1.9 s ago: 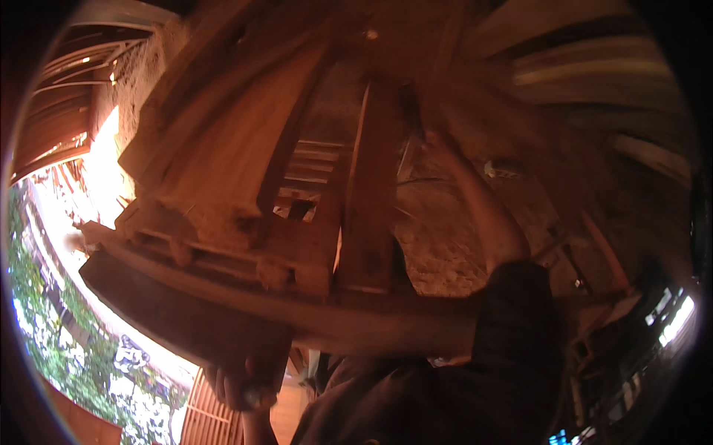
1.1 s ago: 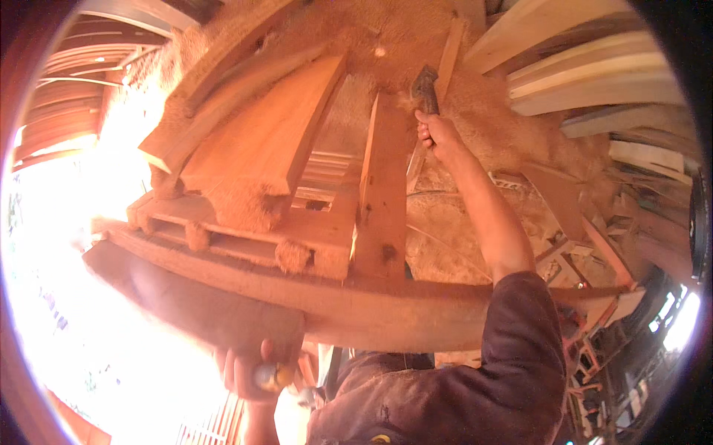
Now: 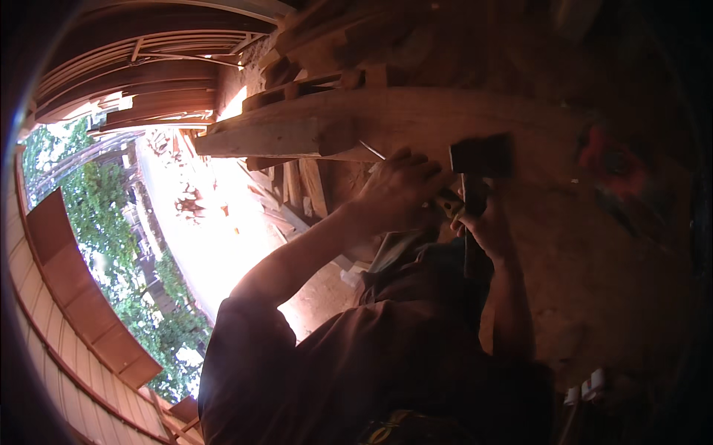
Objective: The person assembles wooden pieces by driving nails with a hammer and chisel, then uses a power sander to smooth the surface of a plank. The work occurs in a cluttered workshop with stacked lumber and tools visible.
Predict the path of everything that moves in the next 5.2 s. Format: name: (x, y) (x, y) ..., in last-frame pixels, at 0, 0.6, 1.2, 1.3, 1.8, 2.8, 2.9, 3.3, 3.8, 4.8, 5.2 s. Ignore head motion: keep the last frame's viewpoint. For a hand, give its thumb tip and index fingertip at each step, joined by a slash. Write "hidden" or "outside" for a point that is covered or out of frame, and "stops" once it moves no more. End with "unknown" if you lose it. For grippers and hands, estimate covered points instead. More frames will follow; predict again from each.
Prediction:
heavy steel hammer with dark handle: (478, 172) (478, 171) (526, 181) (522, 176) (475, 165) (491, 176) (491, 177) (554, 128) (530, 148) (332, 118) hidden
chisel with yellow and black handle: (414, 180) (389, 160) (383, 148) (383, 144) (385, 141) (270, 108) (282, 110) (317, 94) (241, 108) (278, 101) (288, 90)
left hand: (433, 211)/(447, 181) (415, 167)/(412, 151) (420, 149)/(411, 141) (421, 146)/(412, 138) (417, 153)/(411, 135) (309, 97)/(302, 85) (325, 101)/(316, 93) (354, 104)/(343, 98) (274, 89)/(273, 87) (291, 82)/(297, 82) (300, 77)/(302, 85)
right hand: (451, 203)/(459, 193) (448, 196)/(459, 190) (475, 190)/(485, 198) (462, 186)/(477, 188) (450, 192)/(463, 188) (459, 205)/(475, 200) (459, 205)/(476, 197) (480, 142)/(493, 166) (466, 175)/(488, 158) unknown

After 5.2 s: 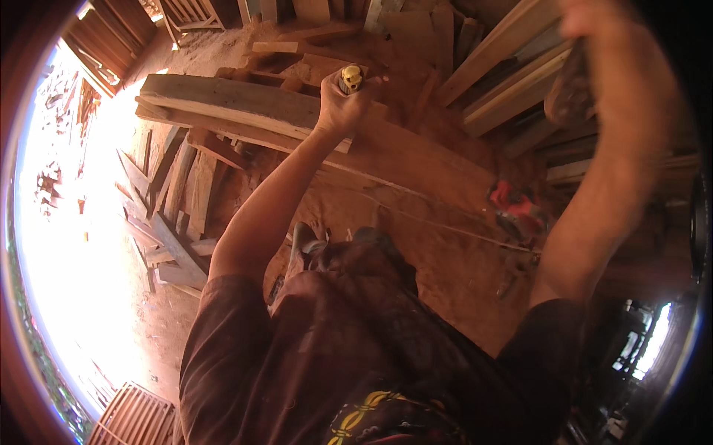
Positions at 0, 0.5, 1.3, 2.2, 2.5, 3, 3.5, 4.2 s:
heavy steel hammer with dark handle: (573, 83) (439, 78) (418, 177) (414, 169) (415, 167) outside outside (427, 95)
chisel with yellow and black handle: (350, 81) (345, 78) (289, 116) (286, 84) (295, 85) (292, 82) (300, 81) (308, 75)
left hand: (371, 80)/(367, 86) (373, 72)/(362, 81) (315, 100)/(308, 118) (309, 68)/(306, 79) (318, 61)/(313, 80) (319, 61)/(315, 76) (319, 64)/(314, 80) (335, 68)/(330, 78)
right hand: (480, 7)/(510, 31) (437, 126)/(446, 106) (420, 202)/(422, 197) (416, 196)/(419, 193) (417, 195)/(420, 189) (448, 27)/(458, 18) (380, 7)/outside (429, 131)/(434, 119)

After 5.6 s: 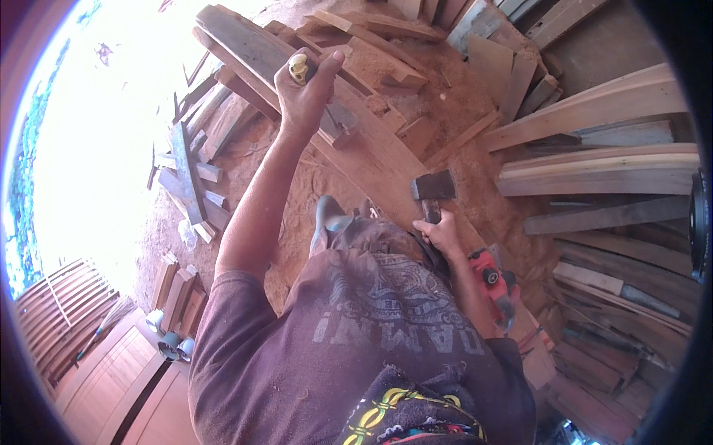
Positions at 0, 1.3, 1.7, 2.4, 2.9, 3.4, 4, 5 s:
heavy steel hammer with dark handle: (432, 195) (455, 94) (422, 201) (414, 197) (413, 193) (415, 192) (416, 191) (443, 104)
chisel with yellow and black handle: (303, 71) (350, 87) (334, 108) (280, 77) (320, 77) (333, 73) (339, 79) (356, 105)
left hand: (341, 55)/(327, 76) (381, 74)/(360, 85) (353, 72)/(336, 81) (312, 72)/(299, 77) (357, 66)/(341, 82) (373, 68)/(355, 82) (381, 77)/(364, 83) (383, 111)/(366, 110)
right hand: (415, 221)/(424, 224) (445, 141)/(462, 119) (411, 232)/(422, 215) (405, 227)/(415, 217) (403, 222)/(412, 211) (403, 224)/(416, 210) (401, 222)/(416, 208) (431, 150)/(445, 136)

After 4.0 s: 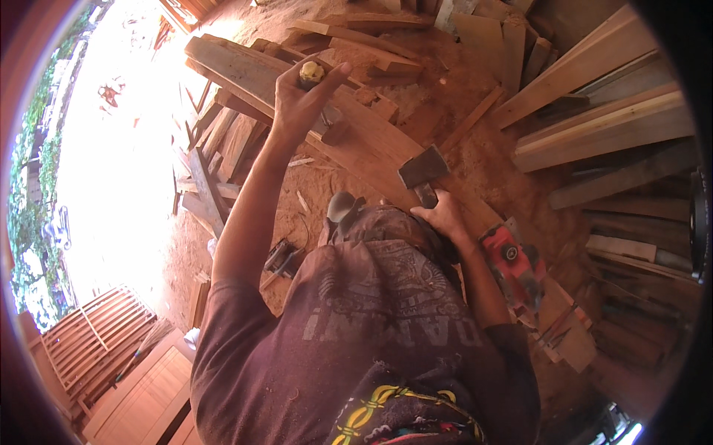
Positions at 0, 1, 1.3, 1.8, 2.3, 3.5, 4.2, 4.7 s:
heavy steel hammer with dark handle: (423, 177) (422, 81) (427, 179) (426, 186) (427, 186) (445, 243) (444, 218) (426, 214)
chisel with yellow and black handle: (312, 78) (337, 99) (308, 128) (330, 182) (365, 166) (360, 157) (365, 152) (365, 153)
left hand: (349, 67)/(338, 77) (363, 99)/(347, 102) (342, 124)/(327, 126) (350, 186)/(348, 178) (381, 199)/(392, 182) (385, 181)/(387, 170) (394, 169)/(396, 159) (388, 173)/(392, 160)
right hand: (413, 210)/(427, 194) (420, 128)/(432, 112) (421, 210)/(433, 193) (414, 215)/(434, 200) (412, 213)/(434, 199) (414, 243)/(426, 244) (412, 223)/(425, 228) (391, 224)/(407, 221)

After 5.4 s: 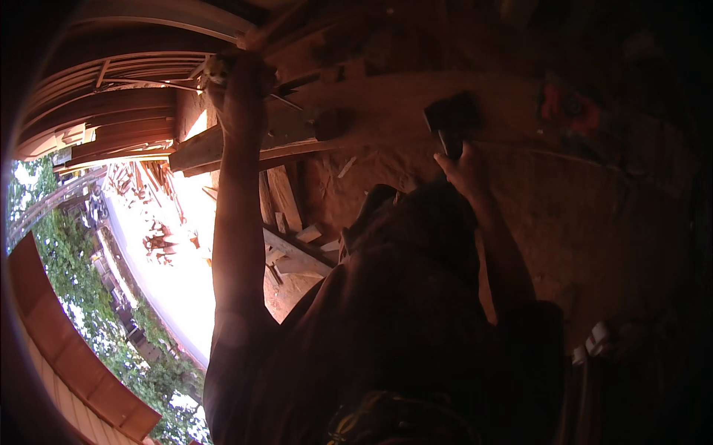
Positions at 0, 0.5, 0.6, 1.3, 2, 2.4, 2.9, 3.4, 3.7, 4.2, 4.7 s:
heavy steel hammer with dark handle: (450, 123) (449, 123) (448, 121) (464, 126) (433, 42) outside (474, 79) (474, 126) (472, 126) (480, 127) (432, 73)
chisel with yellow and black handle: (247, 82) (306, 70) (312, 71) (308, 71) (323, 70) (320, 81) (291, 82) (253, 95) (371, 150) (357, 137) (342, 99)
left hand: (249, 56)/(248, 56) (335, 64)/(334, 68) (339, 64)/(336, 71) (343, 66)/(339, 63) (340, 82)/(335, 58) (345, 88)/(344, 82) (323, 88)/(321, 80) (278, 88)/(276, 83) (406, 166)/(402, 137) (397, 157)/(390, 126) (366, 102)/(356, 83)
right hand: (434, 156)/(451, 149) (432, 154)/(447, 150) (431, 153)/(445, 149) (431, 155)/(446, 148) (383, 80)/(401, 54) (390, 53)/(416, 33) (454, 112)/(468, 97) (453, 158)/(463, 153) (452, 152)/(464, 149) (458, 154)/(470, 151) (431, 99)/(439, 94)

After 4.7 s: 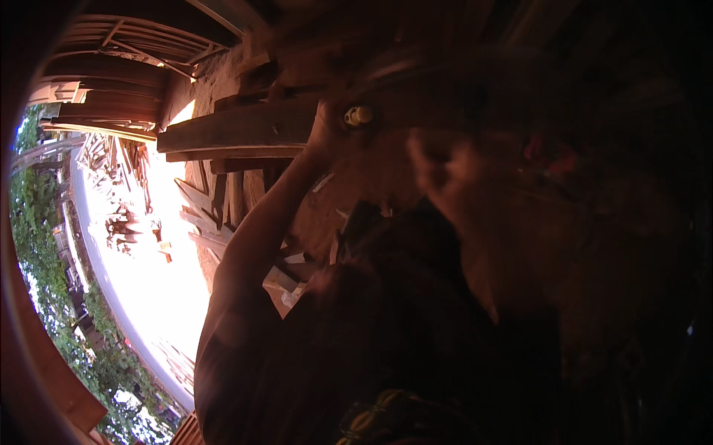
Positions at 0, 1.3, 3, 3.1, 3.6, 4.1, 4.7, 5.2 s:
heavy steel hammer with dark handle: (446, 111) (461, 152) (312, 82) (335, 79) (381, 77) (452, 129) (468, 134) (513, 74)
chisel with yellow and black handle: (355, 117) (264, 150) (280, 133) (280, 131) (270, 127) (382, 141) (377, 133) (374, 127)
left hand: (377, 124)/(372, 105) (280, 134)/(285, 139) (309, 105)/(304, 113) (306, 106)/(301, 115) (299, 100)/(299, 119) (416, 148)/(407, 122) (404, 136)/(400, 119) (404, 124)/(395, 114)
right hand: (440, 132)/(448, 129) (448, 179)/(460, 163) (355, 101)/(346, 73) (369, 104)/(359, 76) (390, 126)/(396, 97) (437, 162)/(445, 146) (449, 156)/(462, 152) (466, 91)/(481, 102)

